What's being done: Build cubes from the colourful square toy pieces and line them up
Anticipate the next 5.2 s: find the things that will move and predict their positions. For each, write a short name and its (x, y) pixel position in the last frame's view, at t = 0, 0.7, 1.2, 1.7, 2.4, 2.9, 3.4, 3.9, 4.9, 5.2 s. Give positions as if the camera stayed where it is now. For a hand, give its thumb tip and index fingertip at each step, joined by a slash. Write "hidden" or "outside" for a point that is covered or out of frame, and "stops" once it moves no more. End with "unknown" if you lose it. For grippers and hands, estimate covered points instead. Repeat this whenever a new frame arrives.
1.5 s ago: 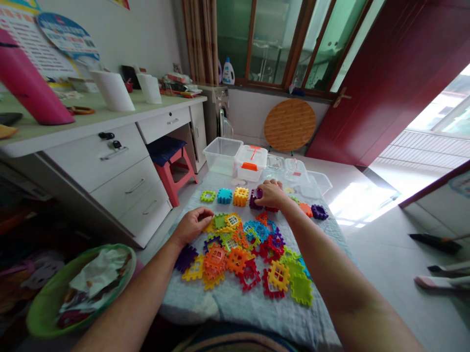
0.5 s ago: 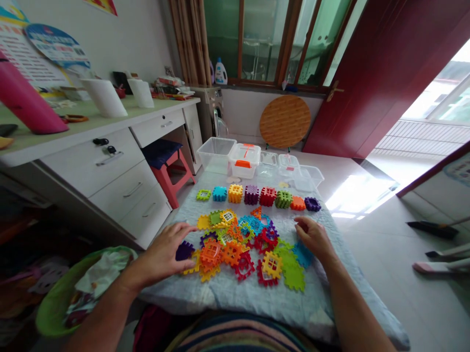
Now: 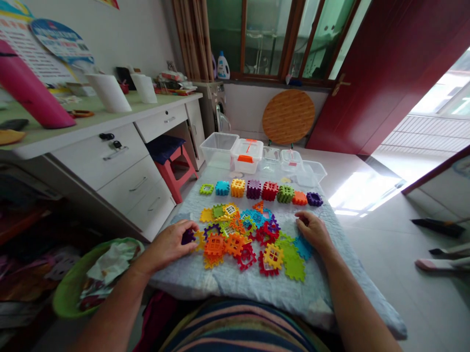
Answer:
dark purple solid square piece: (188, 237) (217, 226) (212, 225) (226, 209) (255, 224) (252, 224) (271, 216) (270, 226) (296, 217) (295, 218)
dark purple square frame piece: (212, 232) hidden hidden hidden hidden hidden (273, 221) (295, 218) hidden hidden
yellow square piece: (198, 241) (214, 212) (208, 213) hidden hidden hidden hidden hidden hidden hidden
left hand: (196, 243)/(198, 233) (221, 215)/(221, 206) (212, 233)/(211, 221) (218, 217)/(219, 212) (227, 206)/(228, 202) (213, 204)/(214, 202) stops
right hand: (298, 220)/(295, 218) (298, 221)/(295, 217) (298, 222)/(295, 217) (298, 222)/(295, 218) (295, 220)/(291, 217) (253, 233)/(249, 216) (272, 221)/(271, 208) (293, 222)/(294, 211) stops

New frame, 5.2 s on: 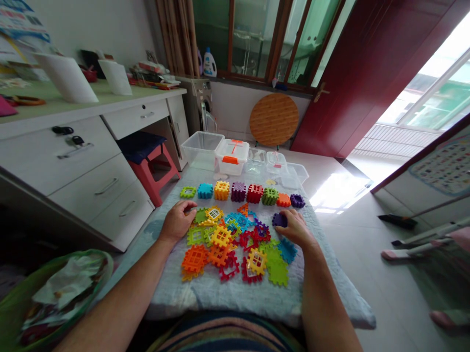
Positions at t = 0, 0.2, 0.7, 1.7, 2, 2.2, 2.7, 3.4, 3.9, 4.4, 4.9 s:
dark purple solid square piece: (279, 220) (278, 220) (296, 207) (295, 198) stops
orange triangular piece: (243, 210) (243, 210) (243, 210) (243, 210) (243, 210) (243, 210) (243, 210) (255, 214) (257, 228) stops
right hand: (278, 227)/(278, 215) (278, 227)/(279, 216) (294, 215)/(293, 204) (298, 208)/(291, 192) (299, 207)/(292, 196) (300, 207)/(293, 191) (263, 221)/(257, 213) (263, 222)/(258, 220) (272, 220)/(269, 217) (271, 217)/(268, 216) (274, 228)/(271, 224)

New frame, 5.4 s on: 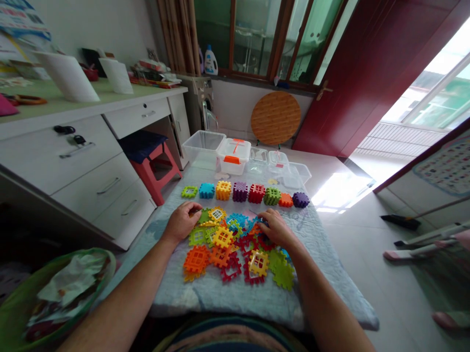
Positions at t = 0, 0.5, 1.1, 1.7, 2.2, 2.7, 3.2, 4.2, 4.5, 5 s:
blue solid square piece: (285, 252) (285, 252) (285, 252) (285, 252) (285, 252) (296, 241) (300, 249) (281, 223) (282, 221) (240, 228)
blue square frame piece: (253, 222) (267, 218) (270, 220) (278, 224) (280, 224) (280, 224) (280, 224) (280, 224) (280, 224) (240, 231)
right hand: (260, 223)/(257, 220) (269, 217)/(266, 214) (269, 227)/(266, 212) (281, 231)/(273, 218) (290, 234)/(286, 226) (301, 235)/(299, 233) (300, 255)/(295, 244) (281, 231)/(277, 218) (282, 229)/(278, 215) (240, 239)/(237, 222)

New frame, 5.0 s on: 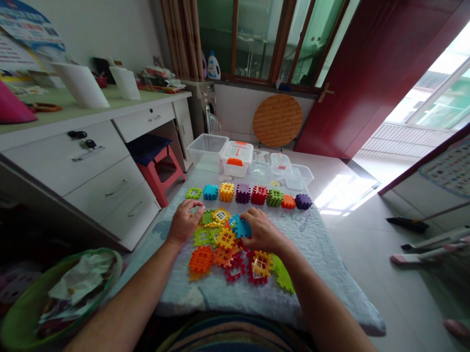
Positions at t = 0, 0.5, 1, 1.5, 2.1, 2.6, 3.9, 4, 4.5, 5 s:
blue solid square piece: (243, 229) (232, 229) (234, 229) (233, 230) (223, 221) (235, 235) (209, 191) (208, 186) (212, 185) (212, 187)
blue square frame piece: (243, 232) hidden hidden hidden (234, 236) (235, 238) (209, 194) (208, 190) hidden hidden
left hand: (203, 207)/(202, 207) (216, 218)/(216, 209) (233, 240)/(234, 224) (230, 240)/(234, 225) (223, 232)/(228, 216) (232, 245)/(232, 232) (209, 201)/(210, 189) (206, 195)/(208, 184) (209, 193)/(213, 184) (209, 199)/(215, 187)
right hand: (244, 239)/(240, 223) (247, 231)/(243, 209) (279, 219)/(276, 215) stops

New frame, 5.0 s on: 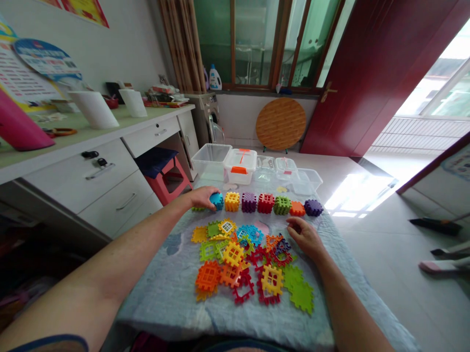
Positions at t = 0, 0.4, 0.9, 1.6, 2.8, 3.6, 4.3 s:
blue square frame piece: (249, 233) (249, 233) (249, 233) (256, 235) (266, 239) (254, 229) (254, 237)
left hand: (215, 210)/(221, 197) (215, 209)/(220, 198) (227, 211)/(232, 199) (253, 238)/(253, 228) (270, 246)/(269, 235) (252, 238)/(261, 219) (245, 243)/(264, 233)

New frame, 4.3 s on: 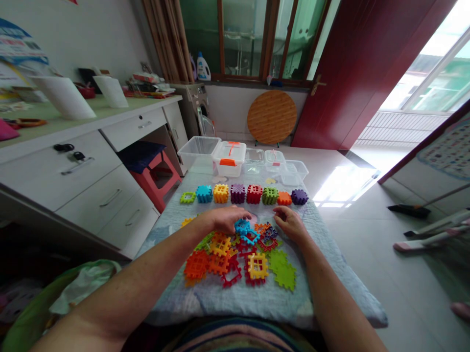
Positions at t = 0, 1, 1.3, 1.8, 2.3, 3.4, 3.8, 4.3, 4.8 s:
blue square frame piece: (242, 226) (229, 215) (203, 186) stops
blue square frame piece: (250, 236) (250, 236) (250, 236) (250, 236) (250, 236) (254, 236) (251, 229) (237, 220) (246, 222)
left hand: (233, 232)/(251, 222) (222, 223)/(232, 211) (198, 197)/(205, 184) (198, 197)/(207, 185) (199, 197)/(208, 188) (253, 247)/(257, 230) (247, 239)/(256, 223) (233, 229)/(244, 213) (242, 227)/(247, 217)

